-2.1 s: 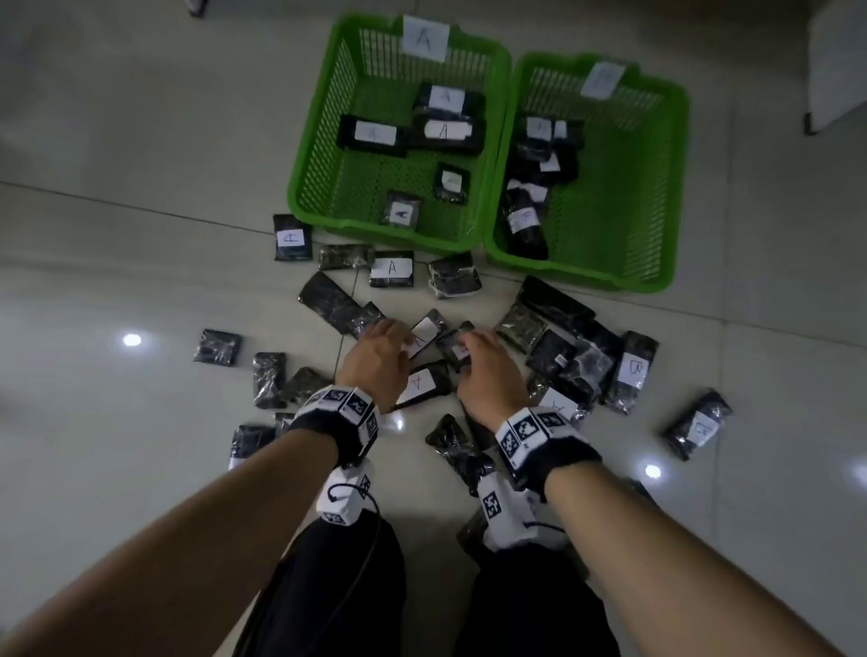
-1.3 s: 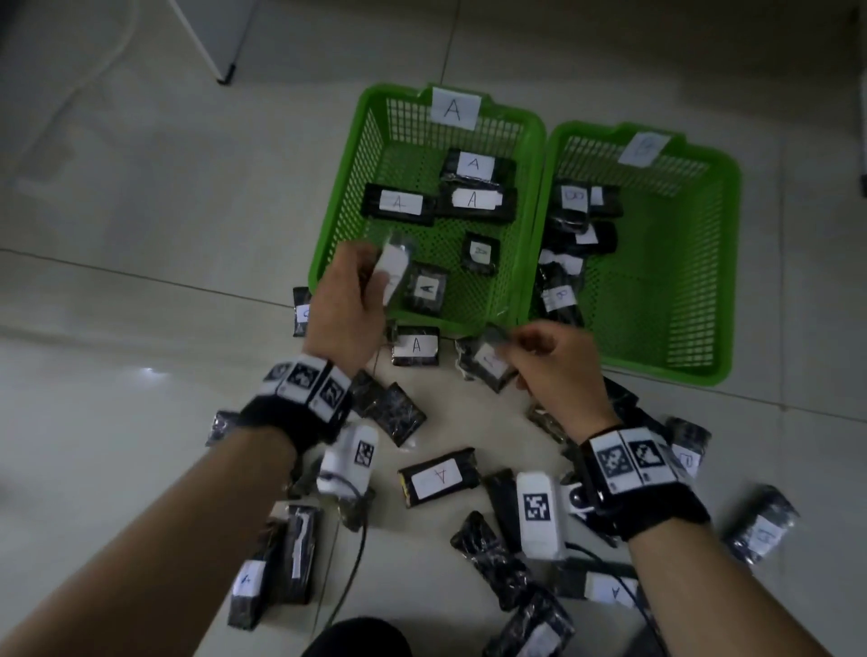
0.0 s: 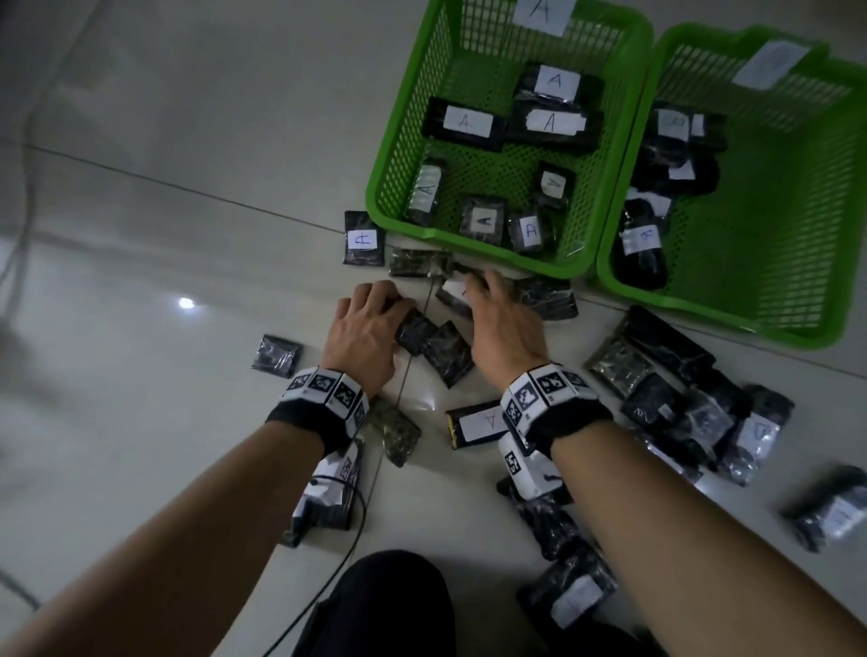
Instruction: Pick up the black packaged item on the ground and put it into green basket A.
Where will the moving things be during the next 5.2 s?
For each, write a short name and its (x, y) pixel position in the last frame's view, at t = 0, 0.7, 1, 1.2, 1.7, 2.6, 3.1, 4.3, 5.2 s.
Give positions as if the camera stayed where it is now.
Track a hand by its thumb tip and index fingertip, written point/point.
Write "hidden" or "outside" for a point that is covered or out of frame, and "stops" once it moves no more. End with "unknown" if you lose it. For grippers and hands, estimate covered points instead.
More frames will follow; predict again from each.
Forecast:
small black packet labelled A: (457, 291) (480, 338) (517, 233) (542, 199) (522, 234) (524, 231) hidden hidden hidden
flat black packet labelled A: (410, 329) (348, 342) (387, 237) (443, 192) (468, 189) stops
small black packet with blue A label: (363, 238) (363, 238) hidden hidden hidden (362, 247) (344, 237) (441, 207) (441, 207)
olive-black packet with white label: (419, 263) (419, 263) (419, 263) (419, 263) (419, 263) (408, 292) (436, 256) (534, 199) (534, 199)
shiny black packet labelled A: (329, 401) (329, 401) (329, 401) (329, 401) (329, 401) (329, 401) (329, 401) (329, 401) (330, 376)
left hand: (394, 351)/(409, 304) (329, 343)/(349, 344) (368, 240)/(387, 215) (434, 198)/(450, 182) (364, 212)/(370, 184) (371, 275)/(361, 241) (310, 233)/(328, 250) (342, 297)/(362, 276) (348, 388)/(331, 369)
right hand: (491, 333)/(473, 283) (476, 358)/(484, 353) (505, 260)/(528, 243) (520, 227)/(552, 186) (515, 241)/(525, 225) (424, 302)/(426, 301) (443, 259)/(434, 257) (471, 263)/(465, 249) (440, 354)/(446, 336)

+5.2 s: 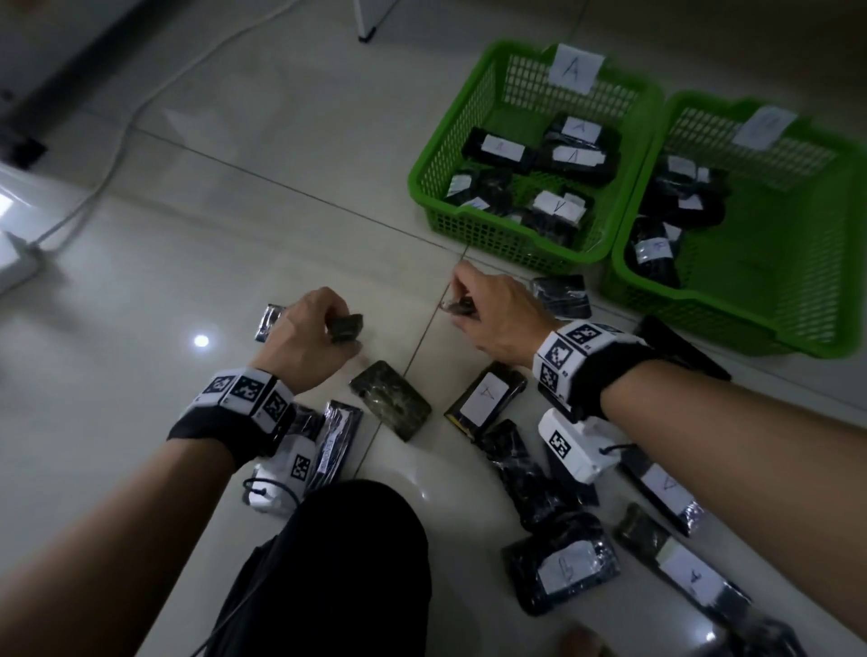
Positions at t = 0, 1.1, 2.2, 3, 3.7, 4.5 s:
small square black packet: (461, 307) (581, 209) (562, 223) (562, 223) hidden hidden
shiny black packet labelled A: (344, 326) (489, 179) (493, 208) (493, 208) hidden hidden
small shiny square black packet: (270, 322) (270, 322) (284, 337) (377, 221) (483, 191) hidden
wide olive packet labelled A: (390, 398) (390, 398) (379, 401) (487, 255) (540, 212) (548, 224)
long black packet with blue A label: (301, 427) (301, 427) (301, 427) (301, 427) (301, 427) (257, 477)
long black packet with red A label: (335, 443) (335, 443) (335, 443) (335, 443) (335, 443) (335, 425)
left hand: (358, 346)/(347, 320) (495, 207)/(477, 170) (301, 359)/(285, 321) (360, 240)/(376, 213) (461, 213)/(463, 193) (299, 465)/(288, 420)
right hand: (454, 320)/(463, 299) (579, 227)/(587, 195) (382, 445)/(358, 374) (521, 244)/(502, 250) (537, 228)/(549, 195) (354, 411)/(346, 400)

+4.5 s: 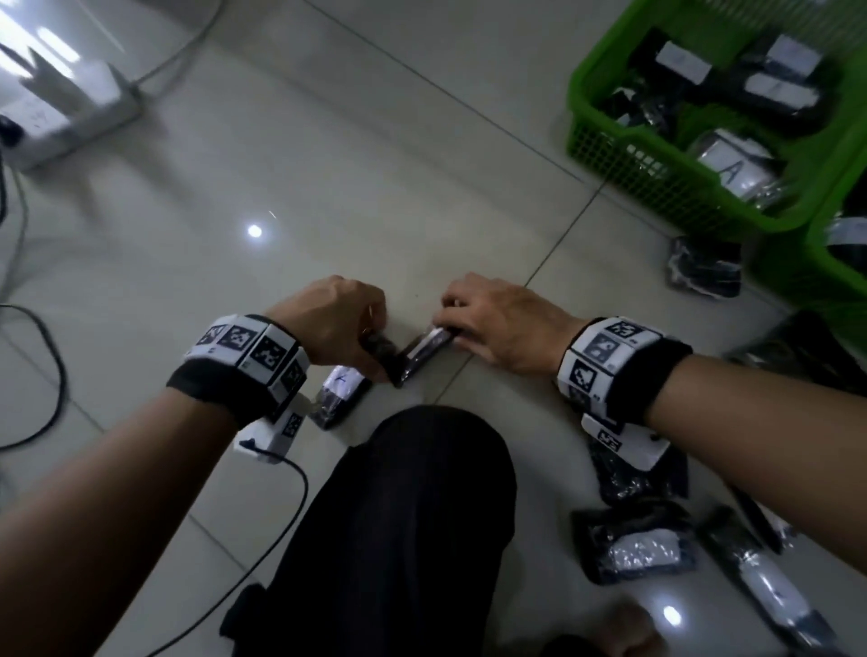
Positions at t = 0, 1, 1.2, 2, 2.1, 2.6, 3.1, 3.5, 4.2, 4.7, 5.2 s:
long black packet with blue A label: (344, 383) (629, 146) (637, 148) (690, 116) (690, 116) (690, 116) (690, 116) (690, 116) hidden hidden hidden
long black packet with red A label: (425, 350) (779, 127) (764, 127) (751, 131) stops
gold-edged black packet with red A label: (623, 354) (623, 354) (623, 354) (623, 354) (623, 354) (637, 353) (646, 257) (671, 139) (725, 105) (697, 123) (697, 123)
small black packet labelled B: (704, 267) (704, 267) (704, 267) (704, 267) (695, 260) (685, 265) (695, 260) (714, 240) (810, 154) (790, 163) (790, 163)
olive packet with red B label: (772, 371) (772, 371) (772, 371) (772, 371) (772, 371) (772, 371) (772, 371) (772, 371) (772, 371) (772, 371) (792, 391)
left hand: (386, 381)/(378, 333) (606, 155)/(660, 143) (597, 165)/(631, 163) (687, 209)/(707, 180) (663, 273)/(669, 255) (646, 354)/(621, 319) (617, 229)/(642, 234) (660, 184)/(637, 157) (718, 137)/(714, 85) (813, 290)/(829, 280) (791, 424)/(798, 383)
right hand: (449, 340)/(440, 327) (827, 169)/(862, 132) (816, 165)/(837, 137) (762, 248)/(753, 248) (729, 291)/(713, 276) (703, 319)/(712, 269) (743, 259)/(720, 273) (771, 239)/(731, 245) (824, 155)/(845, 146) outside (845, 438)/outside

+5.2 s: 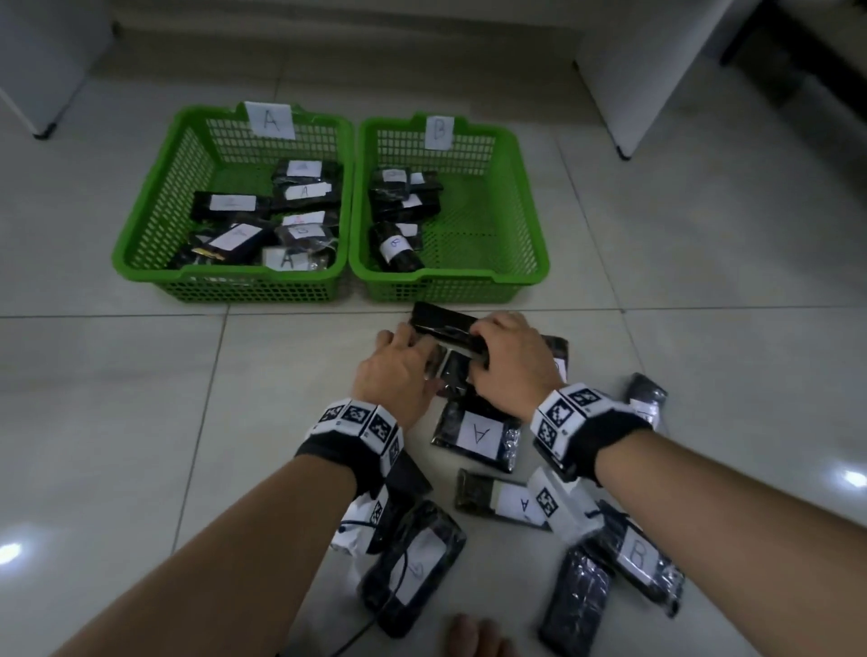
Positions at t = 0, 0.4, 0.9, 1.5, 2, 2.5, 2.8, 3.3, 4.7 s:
olive packet with red B label: (433, 359) (388, 333) (269, 289) (403, 221) (414, 231) hidden hidden hidden hidden
long black packet labelled B: (447, 325) (440, 327) (357, 300) (474, 226) (473, 260) stops
black packet with narrow sticker: (457, 373) (457, 373) (457, 373) (457, 373) (457, 373) (461, 381) (470, 379) (409, 347) (310, 214)
shiny black packet labelled B: hidden hidden hidden hidden (499, 391) (498, 375) (501, 324) (482, 355) (462, 196)
left hand: (443, 381)/(431, 352) (394, 339)/(385, 333) (229, 284)/(246, 261) (386, 210)/(406, 211) (424, 276)/(426, 240) (441, 400)/(456, 363) (436, 398)/(432, 370) (368, 321)/(382, 317) (305, 224)/(299, 234)
right hand: (473, 367)/(473, 335) (459, 353)/(463, 322) (389, 276)/(367, 311) (481, 225)/(481, 221) (483, 291)/(488, 270) (479, 388)/(486, 372) (510, 321)/(504, 325) (508, 292)/(500, 320) (462, 186)/(465, 187)

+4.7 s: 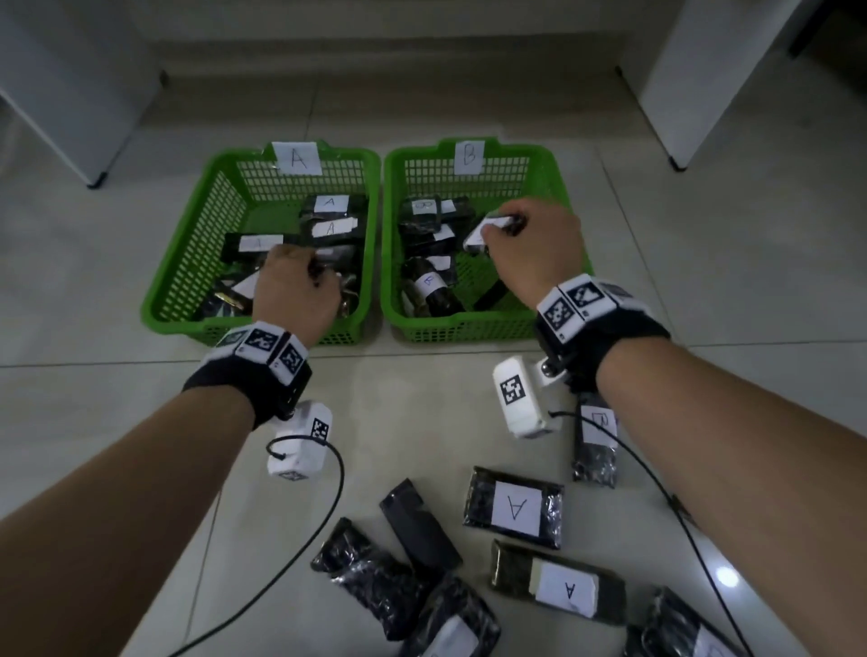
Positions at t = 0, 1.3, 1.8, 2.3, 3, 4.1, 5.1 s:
black packet with narrow sticker: (329, 260) (316, 291) hidden hidden hidden hidden hidden
shiny black packet labelled B: (493, 232) (509, 285) stops
wide black packet labelled A: (515, 507) (496, 433) (361, 282) (309, 259) stops
flat matte black packet: (420, 527) (407, 482) (231, 309) (222, 236) (240, 263) (240, 263) hidden
crinkled long black packet labelled B: (370, 576) (370, 576) (370, 576) (370, 576) (370, 576) (336, 340) (424, 289)
large black packet labelled B: (451, 626) (451, 626) (451, 626) (451, 626) (451, 626) (440, 356) (530, 261)
left hand: (326, 269)/(321, 278) (389, 490)/(398, 475) (255, 345)/(202, 295) (254, 253)/(210, 235) (348, 467)/(376, 438) (312, 389)/(286, 359) (486, 280)/(467, 267)
right hand: (492, 222)/(496, 220) (477, 438)/(486, 422) (377, 295)/(387, 265) (325, 269)/(343, 250) (417, 509)/(405, 497) (451, 406)/(466, 340) (600, 319)/(615, 301)

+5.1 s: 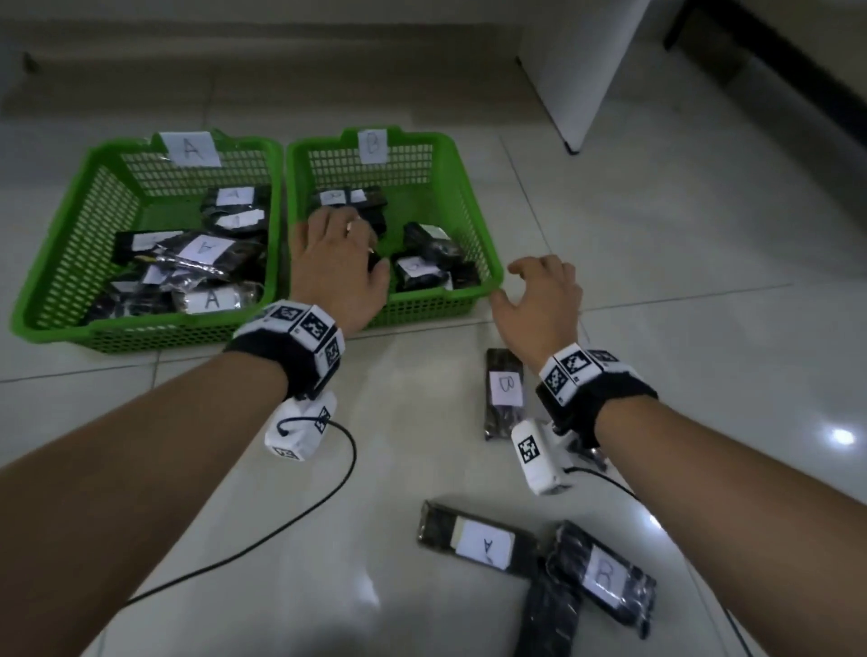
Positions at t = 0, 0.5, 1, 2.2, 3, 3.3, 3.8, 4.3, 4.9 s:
crinkled long black packet labelled B: (329, 276) (366, 253) (366, 253) (366, 253) (366, 253) hidden hidden hidden hidden
long black packet labelled B: (504, 392) (514, 388) (490, 349) (345, 227) (345, 227) (345, 227) hidden hidden hidden
long shiny black packet labelled B: hidden (611, 426) (584, 389) (414, 231) stops
long olive-black packet labelled A: (478, 541) (478, 541) (478, 541) (478, 541) (480, 418) (327, 278) (241, 269) (149, 259) (149, 259)
thick black packet labelled B: (603, 576) (603, 576) (603, 576) (603, 576) (583, 473) (479, 342) (351, 241) (373, 251) (373, 251)
long glossy black packet with blue B label: (549, 616) (549, 616) (549, 616) (549, 616) (549, 616) (549, 616) (549, 616) (549, 616) (510, 540)
left hand: (386, 262)/(368, 251) (540, 430)/(494, 372) (483, 393)/(469, 358) (477, 411)/(478, 396) (491, 450)/(504, 410) (337, 293)/(323, 247) (196, 242)/(180, 229) (492, 430)/(489, 420) (427, 354)/(424, 285)
right hand: (495, 292)/(509, 274) (569, 458)/(604, 405) (552, 408)/(581, 393) (483, 334)/(484, 317) (562, 502)/(576, 465) (469, 355)/(477, 335) (360, 266)/(374, 249) (527, 469)/(502, 434) (545, 554)/(543, 541)

